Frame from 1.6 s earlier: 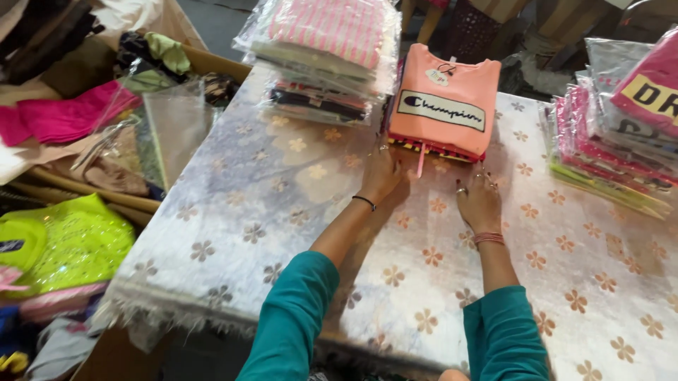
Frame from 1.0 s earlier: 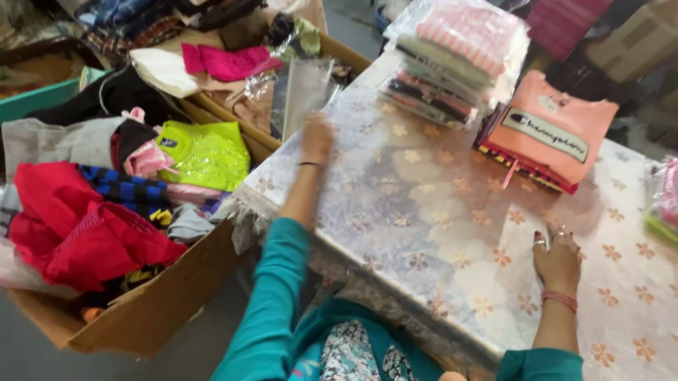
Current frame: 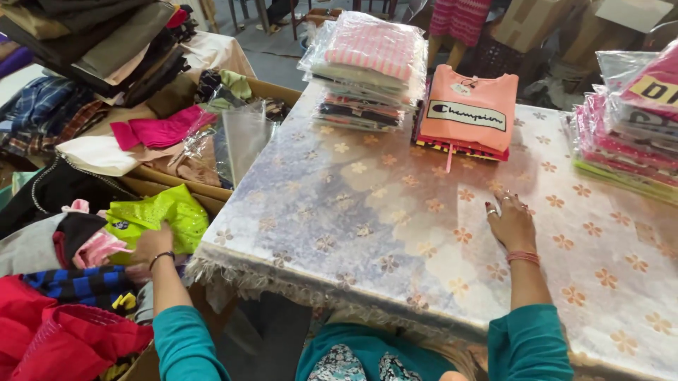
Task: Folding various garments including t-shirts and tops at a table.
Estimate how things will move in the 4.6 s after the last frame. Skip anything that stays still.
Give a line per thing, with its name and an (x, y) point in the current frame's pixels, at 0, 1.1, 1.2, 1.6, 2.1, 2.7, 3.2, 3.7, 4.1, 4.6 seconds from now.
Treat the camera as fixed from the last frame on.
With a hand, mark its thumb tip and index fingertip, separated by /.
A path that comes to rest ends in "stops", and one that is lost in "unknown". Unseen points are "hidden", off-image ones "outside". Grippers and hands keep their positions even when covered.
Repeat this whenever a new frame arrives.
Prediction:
neon green long-sleeved top: (164, 218) (521, 210) (517, 182) (442, 116) (469, 73) (430, 227) (430, 225) (431, 253) stops
left hand: (165, 220)/(151, 236) (541, 134)/(553, 140) (520, 92)/(538, 82) outside/(384, 8) (380, 8)/(392, 3) (354, 203)/(354, 191) (365, 186)/(363, 184) (332, 315)/(339, 304) (371, 203)/(360, 177) (341, 278)/(342, 273)
right hand: (488, 205)/(498, 191) (496, 187)/(483, 175) (502, 185)/(483, 173) (536, 188)/(525, 195) (651, 121)/(666, 111) (527, 296)/(530, 264) (523, 274)/(525, 267) (549, 314)/(547, 304) (517, 237)/(529, 218) (497, 229)/(500, 226)

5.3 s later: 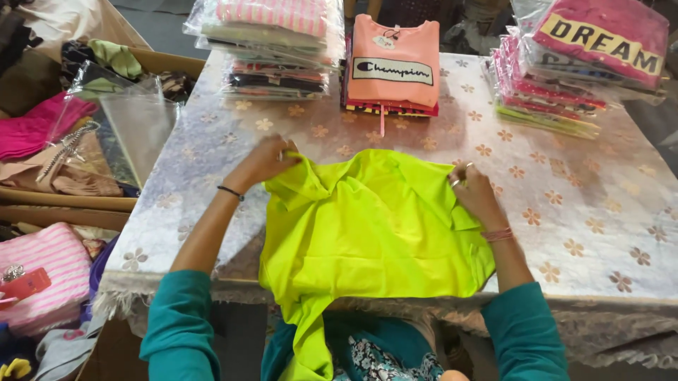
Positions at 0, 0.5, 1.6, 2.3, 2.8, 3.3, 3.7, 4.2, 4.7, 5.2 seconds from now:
neon green long-sleeved top: (371, 228) (373, 217) (362, 205) (367, 214) (380, 222) (357, 215) (352, 212) (357, 214) (369, 218) (370, 221)
left hand: (295, 164)/(294, 154) (244, 107)/(237, 100) (257, 191)/(237, 201) (280, 320)/(289, 320) (277, 285)/(270, 267) (428, 245)/(426, 206) (427, 238)/(426, 202) (437, 256)/(440, 215) (485, 296)/(495, 249) (479, 307)/(486, 279)
right hand: (451, 176)/(456, 173) (518, 172)/(517, 165) (498, 189)/(498, 181) (521, 280)/(516, 271) (505, 243)/(503, 219) (456, 170)/(464, 168) (462, 170)/(472, 173) (465, 197)/(470, 188) (491, 201)/(496, 194) (395, 198)/(396, 169)

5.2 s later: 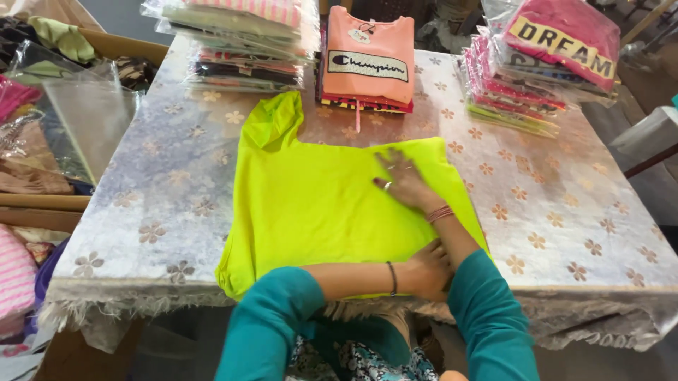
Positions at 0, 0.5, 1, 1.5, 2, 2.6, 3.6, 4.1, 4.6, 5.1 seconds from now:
neon green long-sleeved top: (344, 212) (348, 218) (342, 217) (340, 220) (349, 224) (345, 225) (345, 230) (339, 198) (340, 189) (345, 197)
left hand: (452, 294)/(458, 267) (305, 140)/(295, 125) (253, 137)/(259, 138) (240, 120)/(222, 128) (262, 106)/(260, 97) (186, 149)/(201, 139) (228, 156)/(222, 157) (267, 130)/(247, 113) (370, 253)/(361, 224) (405, 251)/(400, 231)
right hand: (371, 187)/(371, 158) (413, 156)/(419, 138) (412, 157)/(417, 142) (422, 154)/(418, 140) (428, 155)/(421, 140) (447, 165)/(445, 159) (449, 161)/(452, 156) (449, 141)/(459, 132) (448, 205)/(463, 210) (483, 226)/(491, 222)

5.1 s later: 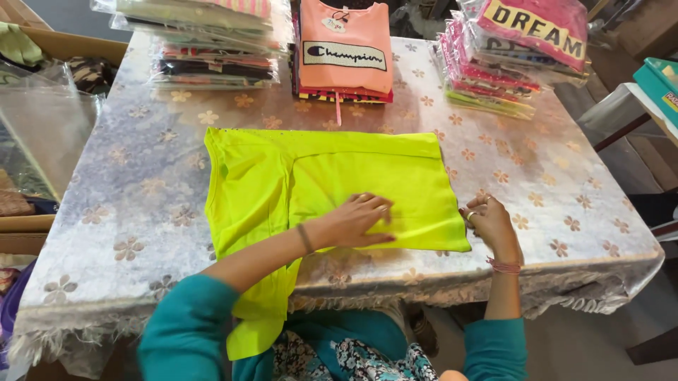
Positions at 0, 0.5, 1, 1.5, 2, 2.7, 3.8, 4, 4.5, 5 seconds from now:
neon green long-sleeved top: (328, 190) (327, 191) (320, 188) (330, 191) (328, 195) (327, 190) (329, 203) (328, 209) (320, 200) (326, 198)
left hand: (392, 241)/(386, 222) (435, 275)/(446, 248) (433, 270)/(441, 253) (310, 151)/(311, 149) (320, 160)/(308, 135) (250, 127)/(228, 110) (259, 148)/(241, 122) (260, 148)/(242, 123) (254, 143)/(238, 120) (264, 165)/(246, 161)
right hand: (463, 211)/(470, 206) (373, 158)/(380, 127) (395, 152)/(396, 135) (400, 143)/(397, 133) (391, 149)/(401, 125) (386, 150)/(396, 131) (258, 321)/(229, 315) (257, 330)/(247, 320) (392, 135)/(374, 130) (386, 137)/(384, 131)

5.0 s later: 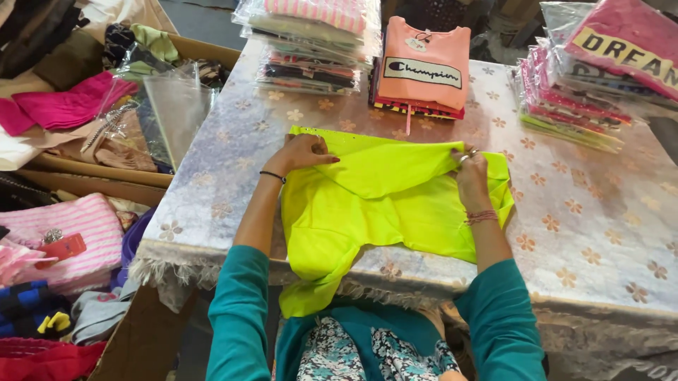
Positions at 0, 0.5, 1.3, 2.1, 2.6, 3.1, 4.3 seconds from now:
left hand: (337, 162)/(321, 158) (328, 139)/(323, 145) (371, 196)/(368, 187) (376, 178)/(357, 143) (354, 167)/(333, 136) (350, 168)/(331, 139) (287, 277)/(315, 269)
right hand: (455, 152)/(453, 146) (459, 155)/(465, 146) (421, 177)/(424, 168) (419, 175)/(427, 151) (485, 202)/(491, 181) (481, 257)/(459, 236) (523, 284)/(518, 265)

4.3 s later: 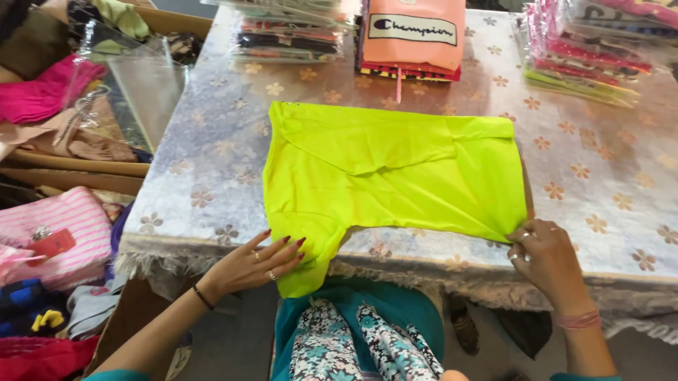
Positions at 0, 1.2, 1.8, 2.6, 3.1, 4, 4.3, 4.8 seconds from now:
neon green long-sleeved top: (381, 175) (366, 172) (363, 172) (363, 171) (362, 168) (361, 166) (361, 168) (360, 171)
left hand: (276, 261)/(303, 252) (481, 213)/(480, 179) (482, 193)/(461, 174) (487, 226)/(496, 188) (491, 237)/(501, 196) (491, 226)/(484, 222) (494, 253)/(497, 229) (505, 216)/(497, 217)
right hand: (515, 253)/(509, 234) (482, 131)/(491, 145) (472, 136)/(489, 152) (488, 131)/(494, 120) (497, 114)/(503, 101) (458, 141)/(460, 119) (460, 147)/(450, 129) (465, 189)/(465, 154)

